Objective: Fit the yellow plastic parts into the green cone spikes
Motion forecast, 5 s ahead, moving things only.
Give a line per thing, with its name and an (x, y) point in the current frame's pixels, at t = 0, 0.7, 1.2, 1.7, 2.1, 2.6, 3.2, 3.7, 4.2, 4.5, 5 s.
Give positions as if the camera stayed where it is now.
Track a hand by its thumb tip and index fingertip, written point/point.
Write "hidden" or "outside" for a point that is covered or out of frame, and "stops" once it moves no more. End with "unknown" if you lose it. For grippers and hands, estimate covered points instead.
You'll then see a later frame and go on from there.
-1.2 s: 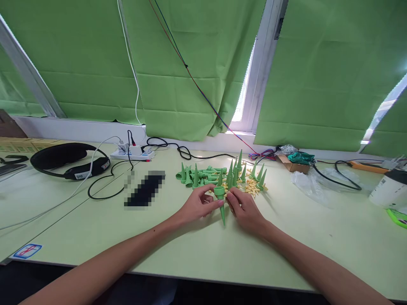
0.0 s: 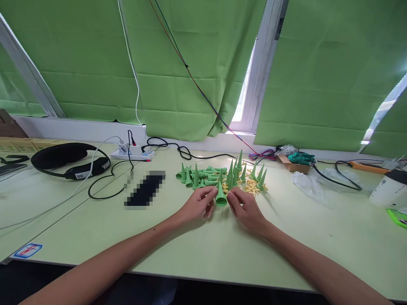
left hand: (219, 189)/(216, 202) (223, 197)/(221, 202) (223, 201)/(223, 205) (225, 205)/(227, 203) (223, 208)/(224, 209) (222, 197)/(217, 194) (223, 195)/(217, 204) (225, 205)/(222, 197) (224, 203)/(221, 196) (220, 191)/(220, 205) (222, 194)/(216, 206)

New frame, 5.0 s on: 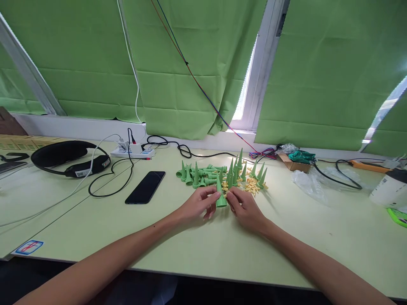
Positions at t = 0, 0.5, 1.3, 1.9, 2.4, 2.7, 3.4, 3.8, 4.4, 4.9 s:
left hand: (222, 192)/(216, 204) (224, 202)/(224, 204) (222, 207)/(224, 206) (222, 195)/(219, 191) (222, 192)/(217, 203) (224, 197)/(217, 203) (225, 203)/(224, 200) (224, 200)/(216, 197) (220, 188)/(217, 200) (222, 197)/(222, 204)

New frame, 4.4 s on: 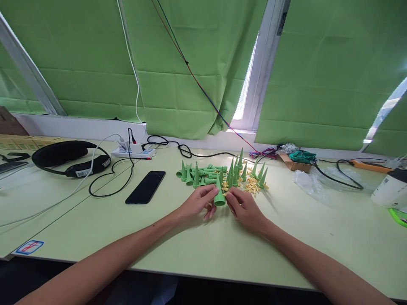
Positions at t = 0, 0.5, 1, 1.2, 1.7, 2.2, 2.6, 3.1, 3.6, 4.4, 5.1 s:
left hand: (221, 188)/(217, 200) (223, 197)/(222, 204) (224, 208)/(225, 207) (224, 208)/(224, 207) (221, 192)/(219, 195) (223, 195)/(218, 204) (227, 203)/(219, 203) (226, 202)/(221, 197) (220, 188)/(221, 203) (222, 196)/(218, 203) (224, 209)/(221, 210)

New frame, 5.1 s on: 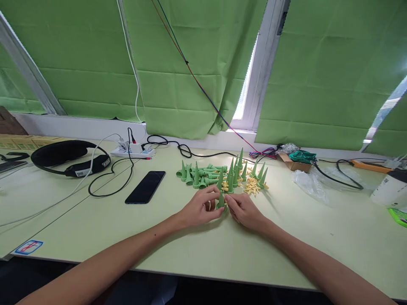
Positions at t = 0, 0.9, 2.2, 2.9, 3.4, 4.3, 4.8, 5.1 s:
green cone spike: (221, 201) (224, 192) (223, 200) (223, 195) (220, 198) stops
small yellow plastic valve: (225, 202) (229, 190) (228, 195) (229, 196) (225, 196) (224, 197) (224, 199) (225, 201)
left hand: (224, 209)/(222, 210) (222, 194)/(219, 190) (226, 201)/(220, 197) (225, 200)/(218, 196) (221, 189)/(221, 203) (223, 197)/(224, 202) (224, 201)/(225, 202) (225, 204)/(225, 203)
right hand: (226, 196)/(235, 212) (231, 187)/(235, 202) (230, 190)/(233, 207) (230, 190)/(234, 208) (227, 193)/(232, 207) (226, 196)/(231, 208) (226, 196)/(233, 209) (224, 196)/(233, 210)

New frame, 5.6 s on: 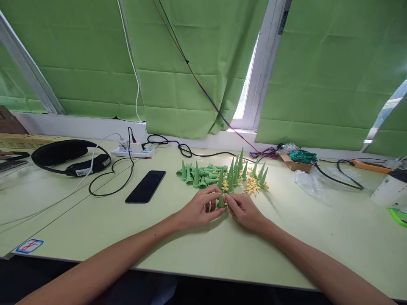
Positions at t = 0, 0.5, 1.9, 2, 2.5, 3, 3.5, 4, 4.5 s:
green cone spike: (221, 201) (222, 193) (225, 201) (225, 201) (224, 194) (223, 196) (219, 198) stops
small yellow plastic valve: (226, 202) (228, 193) (228, 195) (229, 196) (230, 195) (228, 195) (225, 196) stops
left hand: (225, 209)/(225, 208) (224, 197)/(223, 190) (226, 200)/(222, 197) (226, 201)/(221, 196) (226, 200)/(221, 193) (222, 189)/(220, 205) (220, 190)/(219, 204) (220, 194)/(217, 201) (223, 199)/(224, 202)
right hand: (225, 195)/(236, 211) (230, 188)/(232, 204) (230, 190)/(235, 208) (230, 190)/(235, 209) (231, 188)/(235, 207) (230, 190)/(233, 203) (227, 194)/(229, 206) stops

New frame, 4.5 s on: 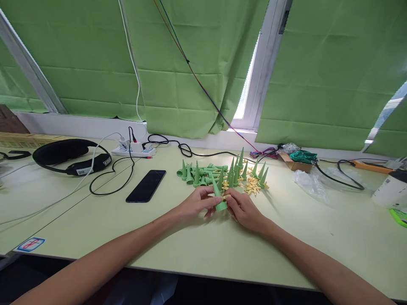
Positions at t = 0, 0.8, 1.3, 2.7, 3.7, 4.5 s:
left hand: (224, 198)/(224, 202) (224, 206)/(225, 205) (225, 209)/(226, 209) (223, 194)/(220, 203) stops
right hand: (226, 196)/(228, 206) (225, 196)/(234, 209) (226, 195)/(236, 212) (224, 197)/(231, 212) (224, 195)/(233, 213) (225, 194)/(234, 210)

